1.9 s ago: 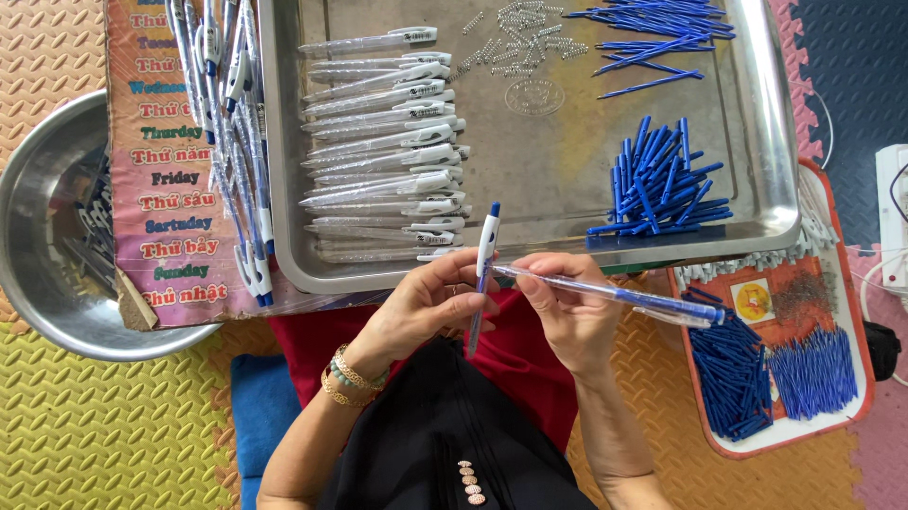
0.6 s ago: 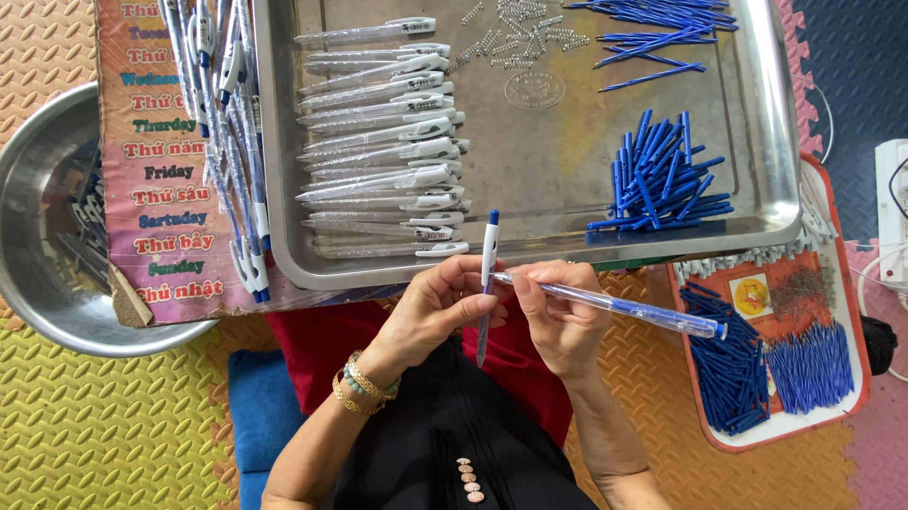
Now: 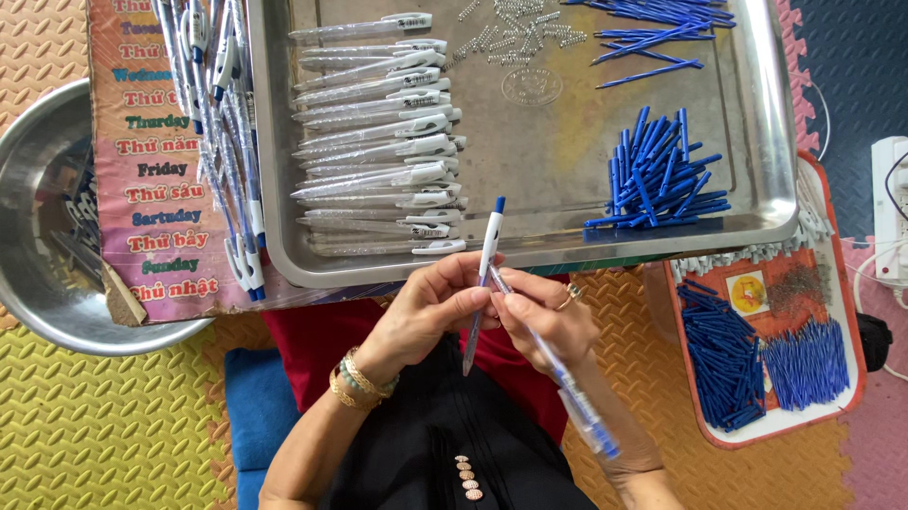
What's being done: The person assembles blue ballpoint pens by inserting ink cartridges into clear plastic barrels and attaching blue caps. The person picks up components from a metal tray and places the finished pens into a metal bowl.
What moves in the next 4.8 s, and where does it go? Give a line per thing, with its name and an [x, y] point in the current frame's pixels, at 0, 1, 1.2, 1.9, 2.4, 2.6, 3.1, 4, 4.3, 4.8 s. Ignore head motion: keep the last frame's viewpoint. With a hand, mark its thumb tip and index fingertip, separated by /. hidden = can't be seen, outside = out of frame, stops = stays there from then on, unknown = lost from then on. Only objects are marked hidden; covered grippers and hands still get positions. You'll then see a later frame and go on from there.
clear pen with blue end: [553, 366] [662, 129] [734, 104] [588, 169] [761, 62] [770, 37] [579, 167] [585, 177] [588, 173] [597, 169]
clear pen with white clip: [482, 283] [496, 316] [495, 318] [493, 299] [452, 259] [458, 197] [488, 107] [501, 86] [488, 99] [518, 88]
blue plastic plunger tube: [499, 204] [579, 202] [632, 180] hidden hidden hidden hidden hidden hidden hidden
thin blue ink refill: hidden [547, 243] [549, 237] [555, 223] [659, 80] [664, 59] stops
left hand: [489, 290]/[499, 256] [500, 324]/[519, 285] [498, 324]/[518, 287] [501, 299]/[520, 267] [463, 260]/[491, 227] [461, 211]/[481, 204] [492, 76]/[471, 84] [497, 58]/[474, 68] [489, 60]/[468, 68] [504, 55]/[537, 46]
right hand: [495, 300]/[507, 306] [619, 154]/[596, 169] [678, 137]/[662, 146] [563, 207]/[546, 211] [728, 49]/[706, 65] [736, 38]/[723, 46] [588, 183]/[591, 171] [609, 182]/[606, 177] [615, 181]/[609, 173] [624, 183]/[613, 169]

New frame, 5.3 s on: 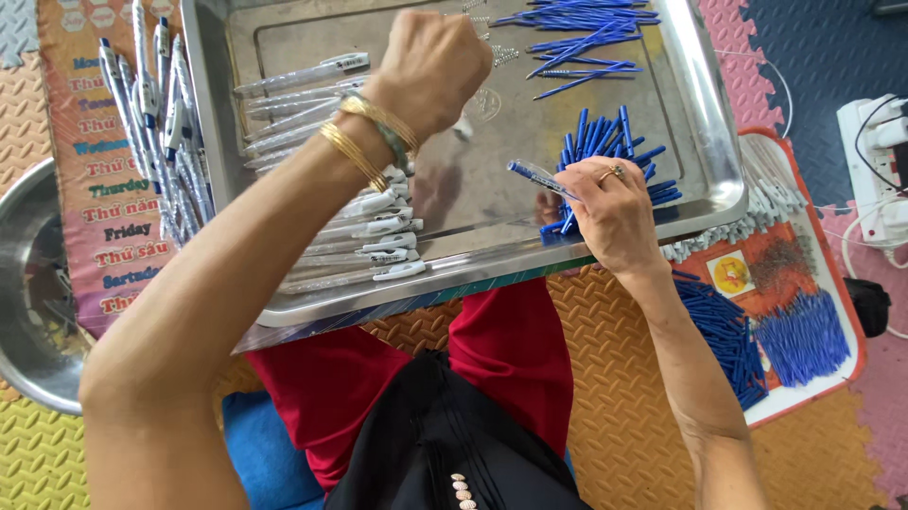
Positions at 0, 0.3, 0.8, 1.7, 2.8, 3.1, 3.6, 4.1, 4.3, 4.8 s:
clear pen with blue end: [546, 181] [550, 181] [553, 178] [560, 180] [567, 173] [567, 176] [563, 181] [482, 267] [474, 271] [585, 259]
clear pen with white clip: [457, 125] [444, 84] [405, 101] [454, 75] hidden hidden hidden hidden hidden hidden
clear pen with white clip: hidden hidden hidden hidden hidden hidden [96, 111] [420, 231] [428, 228] [438, 250]
blue plastic plunger tube: hidden hidden hidden hidden hidden hidden outside [375, 181] [399, 173] [453, 177]
left hand: [434, 76]/[442, 89] [418, 67]/[417, 99] [399, 97]/[408, 71] [458, 52]/[455, 64] [191, 171]/[176, 155] [187, 143]/[182, 159] [13, 123]/[13, 113] [380, 210]/[403, 190] [432, 247]/[434, 204] [426, 238]/[457, 223]
right hand: [574, 195]/[560, 179] [575, 191]/[561, 178] [570, 189]/[563, 173] [575, 186]/[567, 173] [572, 180]/[572, 171] [572, 180]/[573, 172] [563, 192]/[567, 172] [458, 291]/[449, 314] [448, 294]/[443, 329] [498, 257]/[521, 253]

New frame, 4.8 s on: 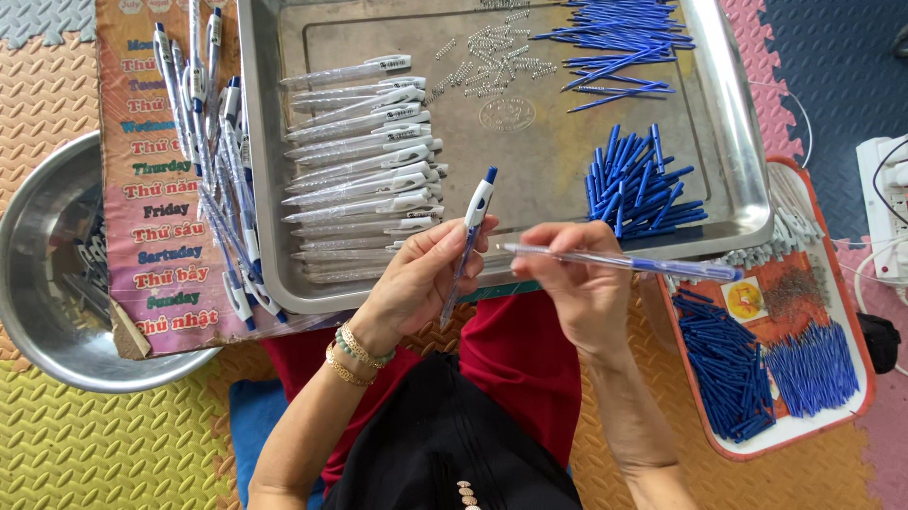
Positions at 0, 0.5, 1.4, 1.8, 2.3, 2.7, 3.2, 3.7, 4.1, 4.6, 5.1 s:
clear pen with blue end: [619, 261] [604, 257] [526, 320] [633, 236] [643, 205] [605, 254] [589, 268] [592, 245] [567, 125] [611, 229] [597, 251]
clear pen with white clip: [470, 244] [477, 248] [483, 223] [480, 236] [480, 235] [477, 237] [475, 237] [473, 236] [487, 239] stops
blue plastic plunger tube: [491, 174] [501, 181] [504, 163] [514, 167] [512, 166] [500, 166] [496, 165] [493, 160] [515, 168] [501, 162] [499, 165]
left hand: [460, 231]/[489, 220] [470, 231]/[498, 222] [477, 217]/[496, 203] [480, 212]/[506, 209] [476, 213]/[505, 211] [472, 213]/[501, 211] [472, 216]/[498, 210] [470, 211]/[496, 200] [484, 206]/[512, 211] [480, 207]/[509, 203] [481, 213]/[504, 205]
right hand: [532, 253]/[554, 252] [506, 237]/[520, 234] [483, 244]/[484, 244] [567, 208]/[552, 232] [623, 188]/[560, 186] [513, 233]/[535, 233] [498, 233]/[519, 234] [533, 220]/[537, 234] [532, 154]/[503, 156] [525, 220]/[534, 215] [503, 230]/[522, 228]

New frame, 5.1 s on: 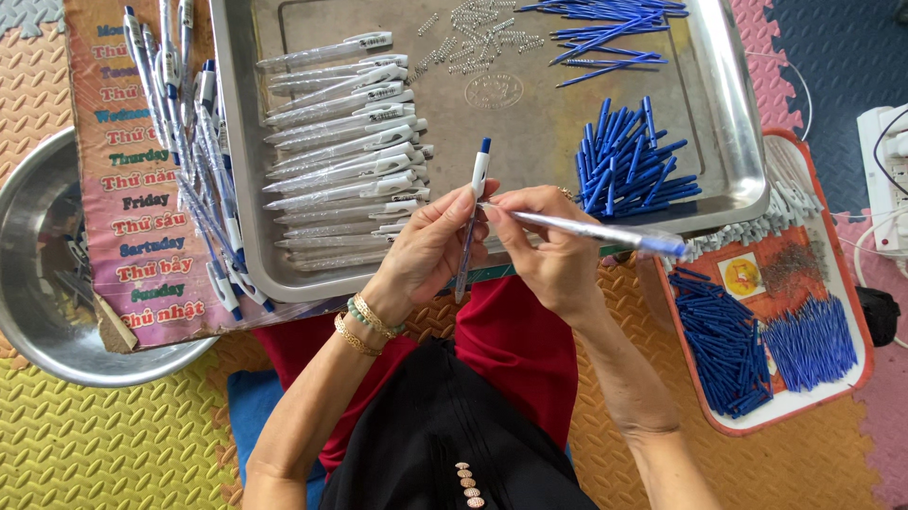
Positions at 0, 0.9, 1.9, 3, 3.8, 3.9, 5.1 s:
clear pen with blue end: [585, 229] [566, 66] [660, 66] [695, 30] [704, 21] [698, 22] [594, 45]
clear pen with white clip: [471, 220] [480, 215] [465, 219] [453, 129] hidden hidden hidden
blue plastic plunger tube: [485, 144] [518, 141] [606, 122] hidden hidden hidden hidden
thin blue ink refill: hidden hidden [515, 148] [604, 67] hidden hidden hidden
left hand: [467, 196]/[492, 186] [485, 174]/[510, 183] [480, 185]/[505, 185] [467, 94]/[464, 120] [396, 218]/[404, 197] [395, 224]/[403, 200] [546, 69]/[556, 74]
right hand: [489, 211]/[508, 209] [526, 116]/[510, 136] [619, 121]/[609, 127] [658, 20]/[642, 39] [689, 18]/[713, 21] [649, 36]/[657, 37] [600, 71]/[602, 60]

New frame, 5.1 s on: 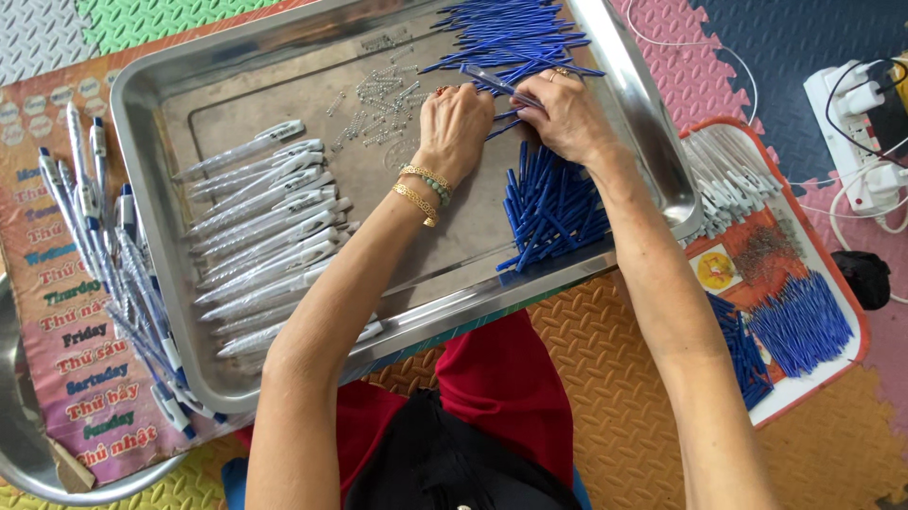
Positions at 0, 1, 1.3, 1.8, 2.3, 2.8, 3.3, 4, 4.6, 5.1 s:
clear pen with blue end: [504, 88] [484, 108] [483, 77] [401, 65] [484, 56] [503, 48] [528, 134] [499, 215] [491, 279] [493, 299]
clear pen with white clip: hidden hidden hidden hidden hidden hidden hidden [123, 274] [367, 315] [374, 320]
blue plastic plunger tube: hidden hidden hidden hidden hidden hidden hidden hidden [359, 228] [372, 244]
bunch of thin blue ink refills: [514, 96] [524, 73] [506, 61] [522, 52] [489, 57] [494, 72] stops
left hand: [468, 114]/[478, 117] [428, 172]/[402, 140] [420, 149]/[406, 124] [130, 177]/[126, 159] [119, 235]/[104, 225] [118, 239]/[108, 245] [130, 267]/[122, 254] [155, 322]/[151, 277] [370, 346]/[381, 278] [381, 338]/[390, 285]
right hand: [516, 110]/[515, 100] [515, 119]/[514, 125] [516, 81]/[504, 77] [427, 75]/[425, 59] [510, 75]/[525, 71] [515, 66]/[525, 66] [508, 153]/[511, 155] [473, 229]/[454, 251] [421, 291]/[432, 283] [400, 309]/[429, 299]

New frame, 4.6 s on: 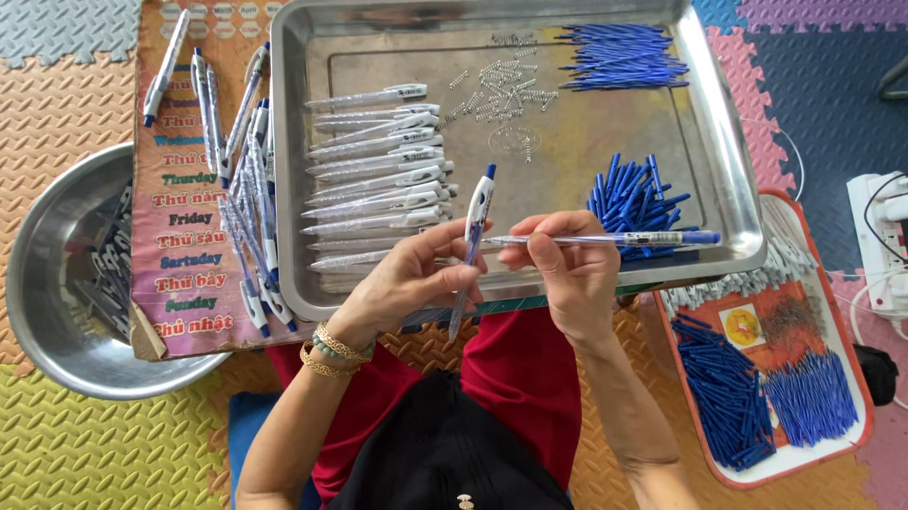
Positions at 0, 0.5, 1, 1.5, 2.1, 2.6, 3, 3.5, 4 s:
clear pen with blue end: [603, 239] [599, 258] [597, 267] [595, 269] [540, 325] [576, 161] [578, 121] [580, 118] [624, 107]
clear pen with white clip: [472, 251] [473, 260] [476, 261] [476, 265] [479, 259] [485, 261] [487, 266] [484, 267] [482, 272]
blue plastic plunger tube: [491, 171] [492, 191] [491, 193] [489, 192] [489, 187] [519, 197] [529, 196] [528, 190] [560, 179]
left hand: [475, 276]/[487, 224] [480, 274]/[491, 235] [489, 275]/[497, 233] [488, 273]/[498, 236] [493, 268]/[496, 231] [502, 264]/[517, 228] [495, 267]/[509, 227] [491, 264]/[506, 229] [490, 273]/[510, 240]
right hand: [535, 237]/[543, 234] [507, 251]/[538, 247] [500, 250]/[531, 252] [503, 250]/[532, 255] [477, 262]/[495, 274] [527, 190]/[509, 189] [541, 162]/[527, 181] [538, 155]/[530, 169] [589, 135]/[584, 165]

